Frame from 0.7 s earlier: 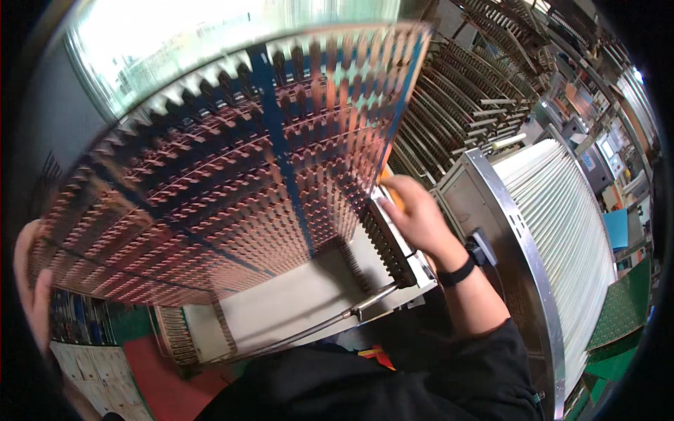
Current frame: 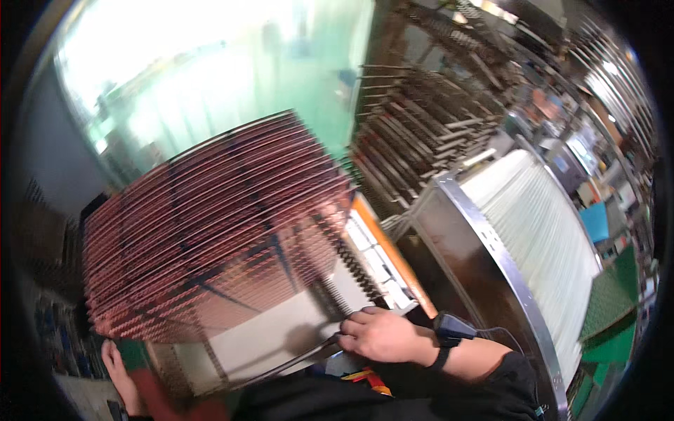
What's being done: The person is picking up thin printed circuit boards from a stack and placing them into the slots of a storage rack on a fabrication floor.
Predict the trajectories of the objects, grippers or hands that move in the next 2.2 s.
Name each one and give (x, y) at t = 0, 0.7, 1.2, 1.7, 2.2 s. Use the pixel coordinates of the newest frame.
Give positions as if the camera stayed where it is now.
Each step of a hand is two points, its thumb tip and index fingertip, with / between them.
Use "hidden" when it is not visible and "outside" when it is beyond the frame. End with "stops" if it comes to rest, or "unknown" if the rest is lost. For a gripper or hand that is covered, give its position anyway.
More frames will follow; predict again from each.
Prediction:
copper circuit board with dark stripes: (237, 282) (237, 282) (237, 282) (237, 282) (262, 288)
slotted metal rack filled with copper boards: (237, 263) (237, 263) (237, 263) (237, 263) (250, 266)
left hand: (116, 353)/(113, 341) (140, 350)/(156, 344) (130, 336)/(143, 335) (131, 305)/(142, 304) (144, 328)/(148, 327)
right hand: (355, 347)/(350, 339) (336, 339)/(346, 332) (338, 321)/(352, 327) (335, 319)/(345, 321) (434, 267)/(425, 268)

